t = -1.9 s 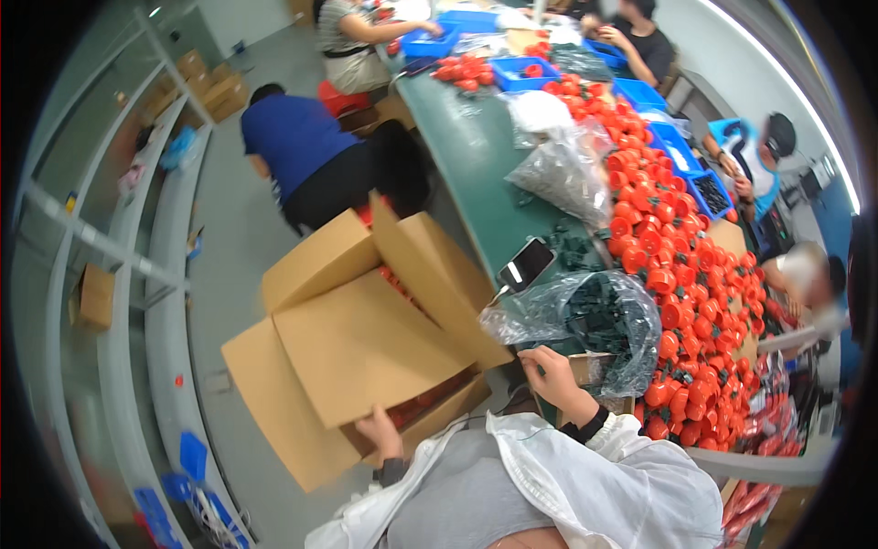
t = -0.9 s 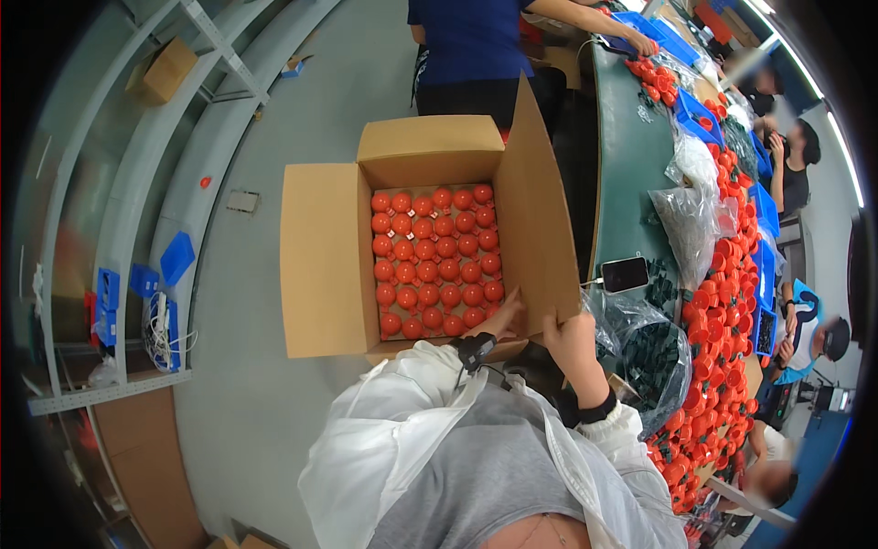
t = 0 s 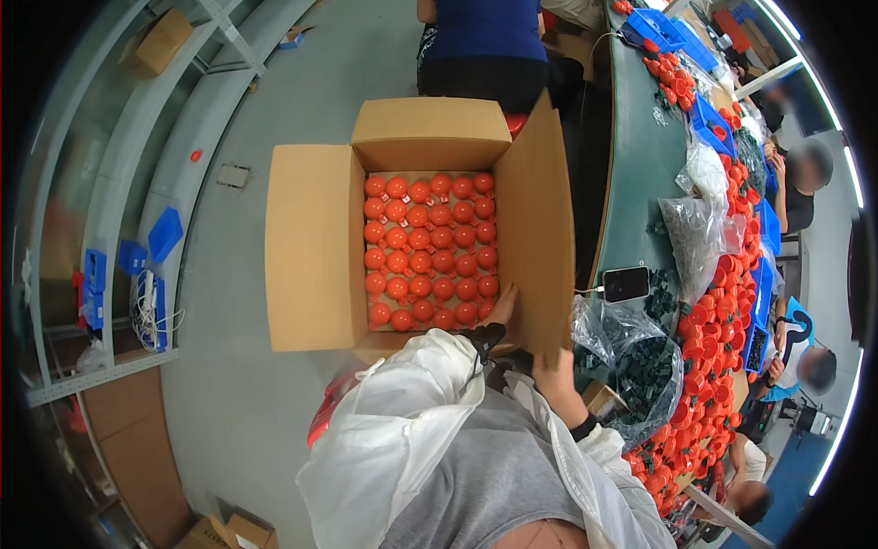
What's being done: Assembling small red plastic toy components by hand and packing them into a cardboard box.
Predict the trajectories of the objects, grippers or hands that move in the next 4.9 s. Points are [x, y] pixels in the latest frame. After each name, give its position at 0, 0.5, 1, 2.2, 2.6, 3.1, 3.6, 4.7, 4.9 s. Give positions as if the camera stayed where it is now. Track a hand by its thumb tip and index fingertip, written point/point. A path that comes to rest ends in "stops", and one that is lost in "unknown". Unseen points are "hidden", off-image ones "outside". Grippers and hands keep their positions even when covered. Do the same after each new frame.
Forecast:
cardboard divider sheet: [535, 233] [518, 237] [538, 234] [543, 251] stops
red plastic cup: [443, 318] [443, 318] [450, 306] [594, 386] [573, 427] [595, 396] [589, 413] [595, 429] [562, 432]
left hand: [520, 289]/[526, 289] [512, 290]/[512, 285] [461, 304]/[450, 302] [546, 385]/[557, 338] [566, 406]/[558, 413] [576, 363]/[573, 371] [576, 381]/[575, 390] [574, 396]/[575, 397] [556, 401]/[552, 401]
right hand: [541, 352]/[544, 332] [524, 351]/[533, 314] [542, 342]/[530, 349] [559, 401]/[564, 382] [569, 438]/[577, 426] [578, 399]/[578, 402] [605, 407]/[604, 405] [587, 408]/[591, 406] [558, 409]/[565, 403]

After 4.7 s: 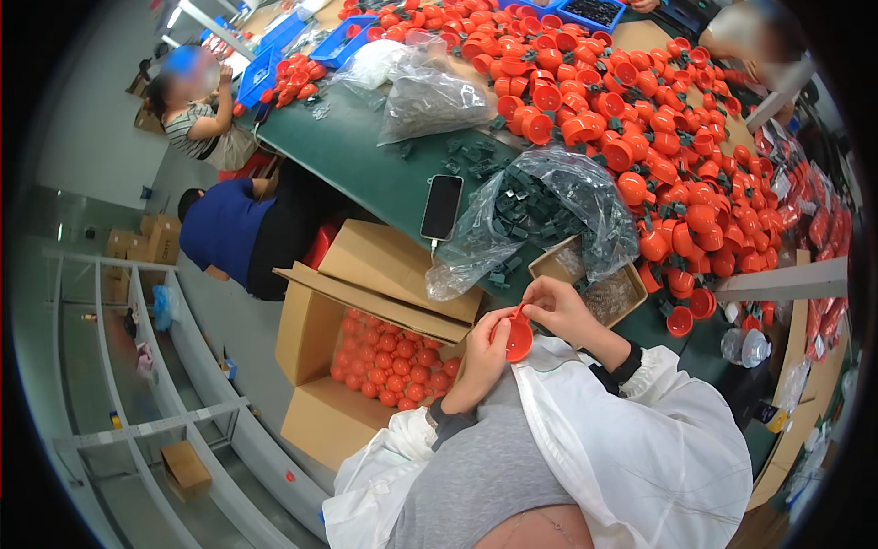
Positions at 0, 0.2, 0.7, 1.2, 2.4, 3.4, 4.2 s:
red plastic cup: [514, 338] [513, 362] [506, 362] [506, 366] [553, 309] [485, 324] [492, 317]
left hand: [505, 321]/[514, 314] [515, 331]/[518, 332] [519, 337]/[520, 336] [514, 333]/[525, 336] [550, 283]/[548, 277] [471, 310]/[484, 294] [486, 306]/[497, 290]
right hand: [526, 310]/[527, 303] [522, 334]/[523, 322] [565, 305]/[567, 305] [563, 297]/[561, 294] [578, 296]/[584, 290] [520, 265]/[511, 259] [589, 229]/[577, 211]

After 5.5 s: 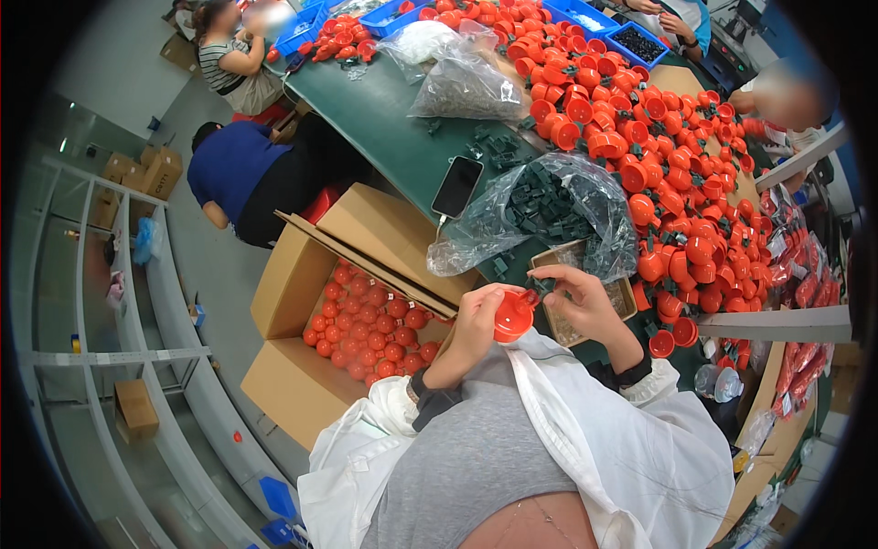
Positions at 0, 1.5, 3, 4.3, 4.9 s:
red plastic cup: [510, 316] [490, 305] hidden hidden hidden
red plastic cup: hidden hidden [369, 332] [503, 316] [502, 315]
dark green plastic clip: [540, 287] [518, 299] hidden hidden hidden
left hand: [498, 289]/[522, 292] [512, 307]/[495, 291] [381, 327]/[362, 323] [497, 293]/[513, 298] [496, 294]/[510, 299]
right hand: [547, 301]/[536, 275] [523, 309]/[509, 294] [567, 294]/[567, 288] [535, 270]/[538, 267] [566, 267]/[566, 269]

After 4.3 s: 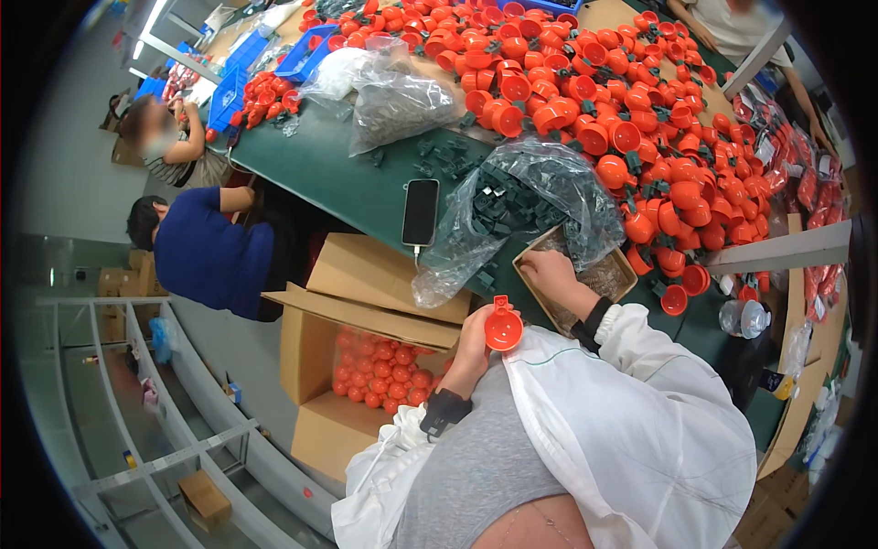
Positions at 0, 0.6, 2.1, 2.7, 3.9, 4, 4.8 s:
red plastic cup: [503, 328] [503, 327] [526, 299] [517, 308] stops
left hand: [490, 308]/[508, 307] [491, 308]/[506, 308] [508, 280]/[526, 277] [509, 287]/[513, 277] [506, 289]/[511, 285] stops
right hand: [524, 268]/[527, 263] [556, 253]/[556, 255] [545, 286]/[541, 282] [527, 284]/[523, 279] [536, 282]/[533, 273] [534, 286]/[531, 279] [518, 289]/[513, 280]

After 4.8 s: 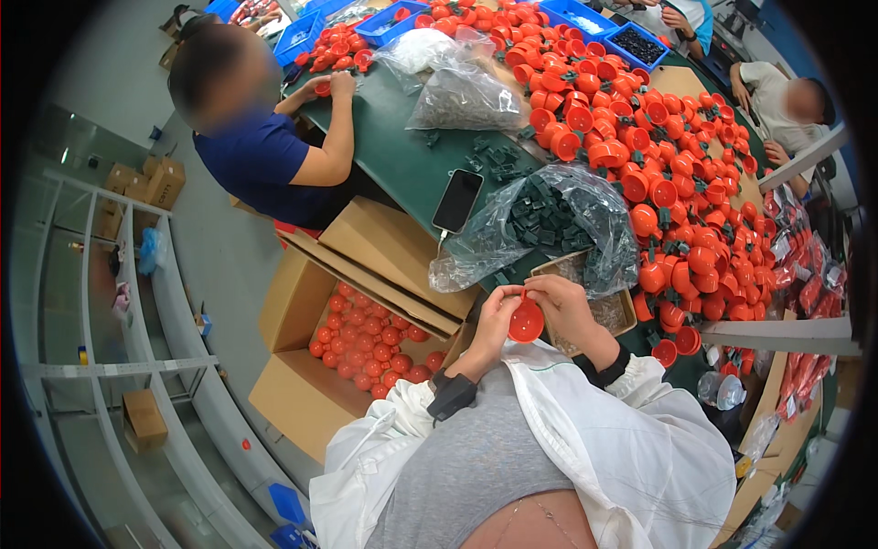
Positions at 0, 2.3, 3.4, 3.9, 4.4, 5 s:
red plastic cup: [525, 320] hidden [523, 309] [520, 312] [510, 309] [483, 308]
dark green plastic clip: hidden [547, 279] [553, 276] [544, 288] [539, 297] hidden
right hand: [534, 295]/[532, 285] [551, 297]/[538, 268] [557, 291]/[544, 262] [556, 301]/[536, 280] [537, 312]/[526, 293] [519, 308]/[507, 298]

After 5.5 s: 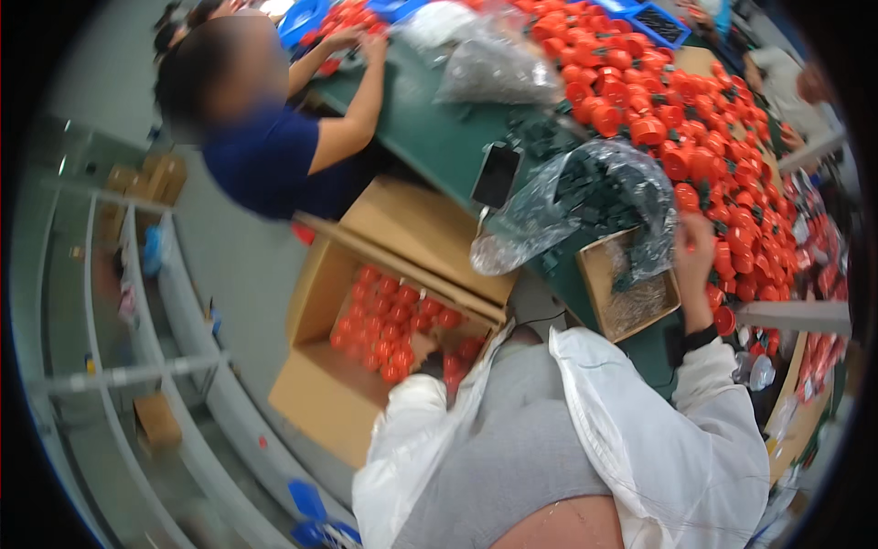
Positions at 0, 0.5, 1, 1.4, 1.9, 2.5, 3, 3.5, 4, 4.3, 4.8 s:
red plastic cup: hidden hidden [435, 331] [546, 314] [561, 312] [560, 314] [540, 318] [539, 316] [551, 330] [590, 314] [607, 310]
left hand: [426, 330]/[420, 334] [467, 306]/[456, 297] [413, 329]/[422, 310] [535, 294]/[540, 288] [551, 294]/[552, 287] [553, 297]/[549, 287] [538, 287]/[541, 284] [544, 283]/[547, 287] [561, 295]/[567, 300] [604, 279]/[602, 276] [622, 282]/[617, 287]
right hand: [681, 229]/[684, 218] [628, 282]/[630, 279] [599, 256]/[604, 258] [576, 283]/[569, 282] [564, 279]/[560, 277] [556, 277]/[555, 272] [576, 274]/[571, 271] [615, 260]/[615, 260] [615, 266]/[614, 266] [627, 265]/[623, 260] [625, 275]/[622, 275]

